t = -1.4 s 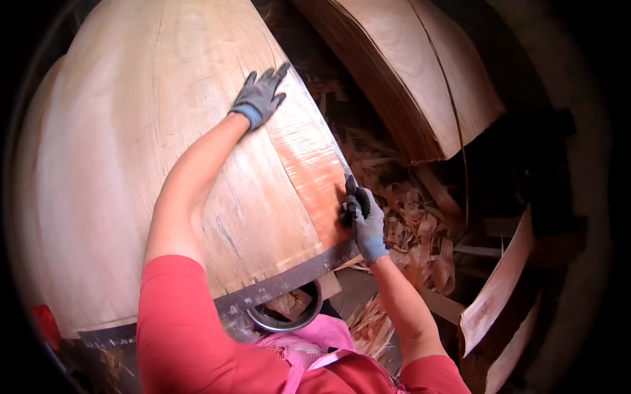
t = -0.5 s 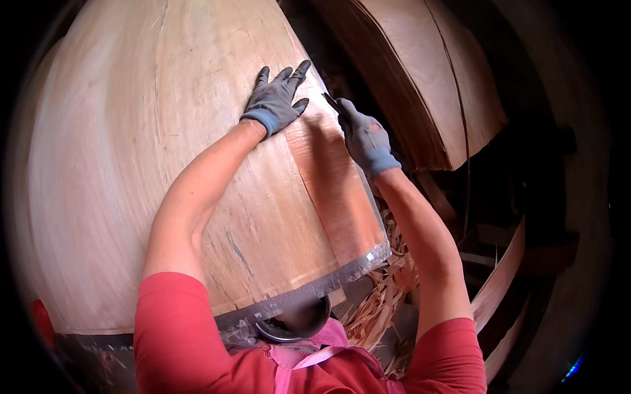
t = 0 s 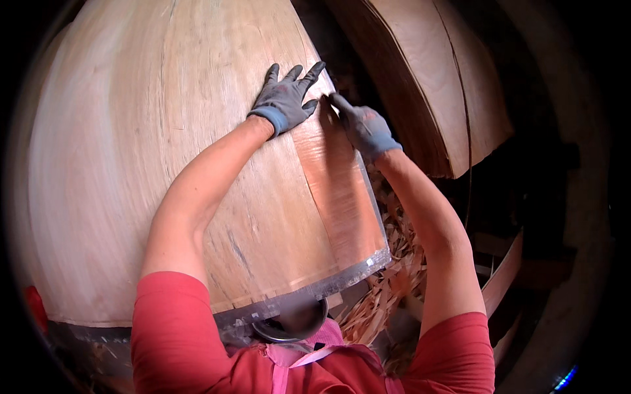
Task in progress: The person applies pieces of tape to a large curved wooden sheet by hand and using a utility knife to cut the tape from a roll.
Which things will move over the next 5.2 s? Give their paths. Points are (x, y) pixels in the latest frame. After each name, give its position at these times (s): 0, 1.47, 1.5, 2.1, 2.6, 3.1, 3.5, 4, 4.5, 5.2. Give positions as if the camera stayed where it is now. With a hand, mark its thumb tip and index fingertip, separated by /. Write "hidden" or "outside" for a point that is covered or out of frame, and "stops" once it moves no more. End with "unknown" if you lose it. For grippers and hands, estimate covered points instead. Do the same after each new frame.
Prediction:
black utility knife: (334, 107) hidden hidden hidden hidden (317, 103) (283, 86) (438, 80) (343, 220) (320, 228)
thin pointed veneer sliver: hidden hidden hidden hidden hidden (311, 117) (269, 79) (419, 129) hidden hidden
left hand: (314, 101)/(321, 63) (312, 95)/(324, 62) (311, 95)/(323, 62) (306, 142)/(325, 119) (326, 162)/(328, 138) (324, 163)/(324, 140) (330, 171)/(324, 144) (326, 164)/(319, 143) (308, 158)/(316, 142) (341, 119)/(340, 99)
right hand: (347, 115)/(334, 96) (315, 111)/(322, 99) (314, 115)/(321, 103) (326, 183)/(318, 151) (362, 296)/(355, 273) (306, 111)/(318, 104) (280, 96)/(285, 92) (430, 81)/(432, 79) (343, 192)/(346, 231) (350, 330)/(346, 327)

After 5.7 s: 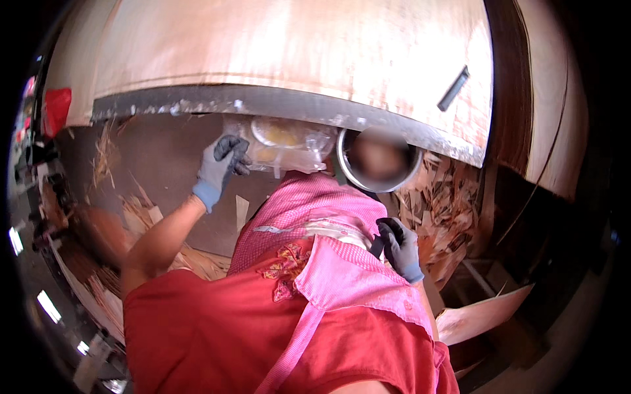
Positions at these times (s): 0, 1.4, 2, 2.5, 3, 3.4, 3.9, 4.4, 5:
white tape strip: (271, 230) (196, 128) (420, 128) (433, 156) (445, 123) (443, 122) (441, 128) (463, 13) (469, 25)
left hand: (243, 145)/(245, 143) (179, 119)/(188, 114) (413, 133)/(412, 131) (404, 170)/(402, 161) (428, 119)/(417, 122) (430, 118)/(420, 123) (429, 130)/(429, 131) (464, 15)/(458, 17) (473, 26)/(468, 31)
right hand: (383, 229)/(381, 223) (343, 206)/(340, 191) (456, 128)/(427, 130) (496, 173)/(494, 173) (479, 135)/(481, 137) (497, 143)/(509, 141) (453, 102)/(474, 88) (485, 52)/(490, 45) (475, 43)/(483, 26)

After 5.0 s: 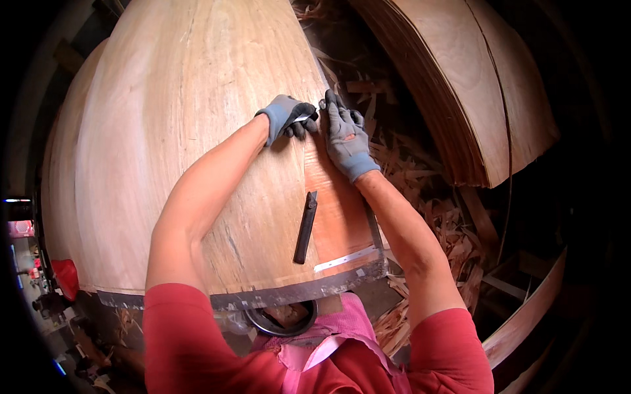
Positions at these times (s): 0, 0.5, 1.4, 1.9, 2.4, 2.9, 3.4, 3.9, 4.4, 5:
black utility knife: (306, 228) (306, 228) (306, 228) (307, 230) (330, 265) (267, 358) (248, 336) (307, 361) (400, 379) (245, 337)
long white perforated tape strip: hidden hidden hidden hidden hidden (248, 319) (260, 331) (263, 329) (309, 325) (246, 316)
left hand: (315, 108)/(316, 118) (294, 125)/(289, 134) (268, 158)/(275, 154) (260, 313)/(265, 304) (211, 330)/(216, 323) (240, 331)/(237, 323) (248, 350)/(249, 344) (228, 338)/(253, 332) (211, 300)/(219, 295) (211, 308)/(223, 307)
right hand: (329, 125)/(328, 95) (329, 133)/(315, 113) (311, 141)/(290, 133) (315, 224)/(330, 189) (349, 262)/(347, 244) (274, 359)/(270, 345) (245, 342)/(245, 337) (243, 368)/(238, 358) (399, 375)/(399, 369) (243, 341)/(243, 339)

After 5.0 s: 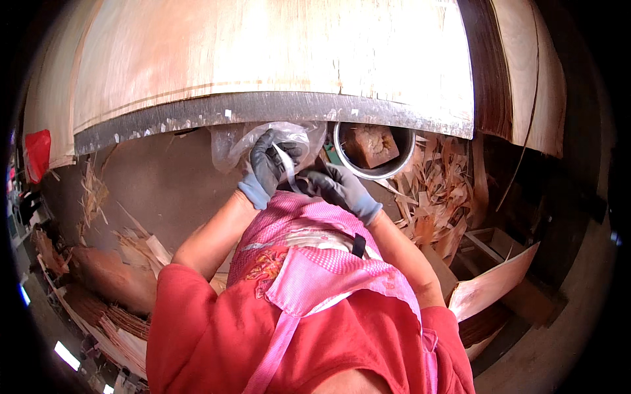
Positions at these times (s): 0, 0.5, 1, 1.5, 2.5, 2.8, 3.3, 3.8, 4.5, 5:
black utility knife: (321, 169) (312, 166) (415, 174) (392, 187) (423, 181) (395, 166) (401, 164) (432, 144) (487, 107) (485, 56)
long white perforated tape strip: (287, 167) (281, 166) (267, 164) (300, 160) (367, 156) (348, 150) (237, 126) (286, 129) (427, 106) (343, 87)
left hand: (269, 132)/(286, 134) (268, 122)/(283, 125) (263, 125)/(279, 132) (318, 171)/(338, 146) (358, 144)/(351, 139) (360, 151)/(351, 140) (141, 124)/(128, 116) (352, 212)/(358, 204) (450, 105)/(445, 109) (424, 38)/(422, 44)
right hand: (314, 177)/(305, 180) (305, 174)/(293, 174) (394, 177)/(386, 163) (380, 197)/(383, 155) (414, 175)/(406, 171) (383, 163)/(385, 156) (392, 161)/(392, 155) (375, 209)/(357, 180) (462, 100)/(455, 102) (478, 57)/(485, 47)

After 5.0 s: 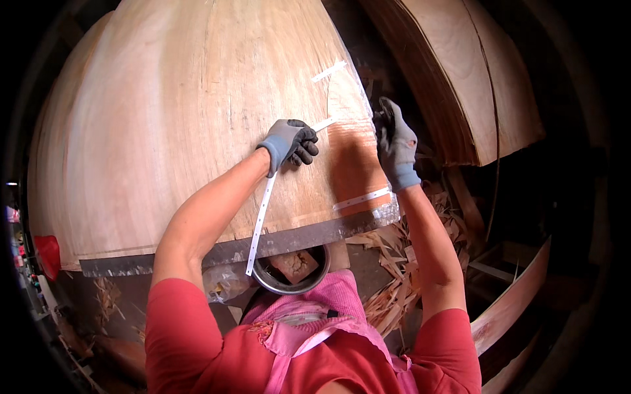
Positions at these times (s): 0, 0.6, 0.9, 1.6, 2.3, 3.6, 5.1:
black utility knife: (381, 119) (323, 82) (330, 74) (328, 77) (307, 91) (197, 245) (383, 341)
long white perforated tape strip: (264, 205) (269, 213) (269, 213) (271, 217) (231, 273) hidden hidden
left hand: (313, 131)/(314, 138) (318, 131)/(318, 141) (315, 129)/(315, 139) (316, 131)/(317, 140) (184, 279)/(195, 278) (226, 341)/(226, 319) (279, 359)/(291, 321)
right hand: (380, 120)/(384, 101) (329, 85)/(328, 63) (330, 69)/(332, 47) (324, 72)/(325, 50) (312, 93)/(307, 73) (207, 244)/(191, 226) (384, 342)/(386, 328)

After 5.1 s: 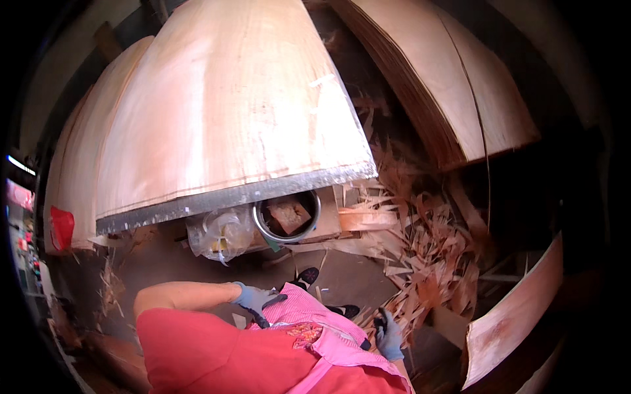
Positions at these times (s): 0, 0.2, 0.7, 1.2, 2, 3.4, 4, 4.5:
black utility knife: (379, 325) (367, 317) (363, 319) (375, 337) (390, 359) hidden hidden hidden
long reddish veneer sheet: (516, 315) (516, 315) (516, 315) (516, 315) (516, 315) (518, 295) (526, 241) (499, 120)
left hand: (264, 329)/(282, 295) (259, 318)/(275, 287) (273, 246)/(283, 230) (338, 186)/(340, 156) (312, 170)/(329, 144) (332, 156)/(333, 132) (339, 162)/(338, 136) (343, 174)/(337, 148)
right hand: (379, 326)/(380, 310) (371, 313)/(370, 298) (364, 317)/(364, 305) (370, 346)/(373, 341) (389, 360)/(392, 360) (500, 311)/(512, 306) (533, 199)/(531, 194) (519, 72)/(514, 69)

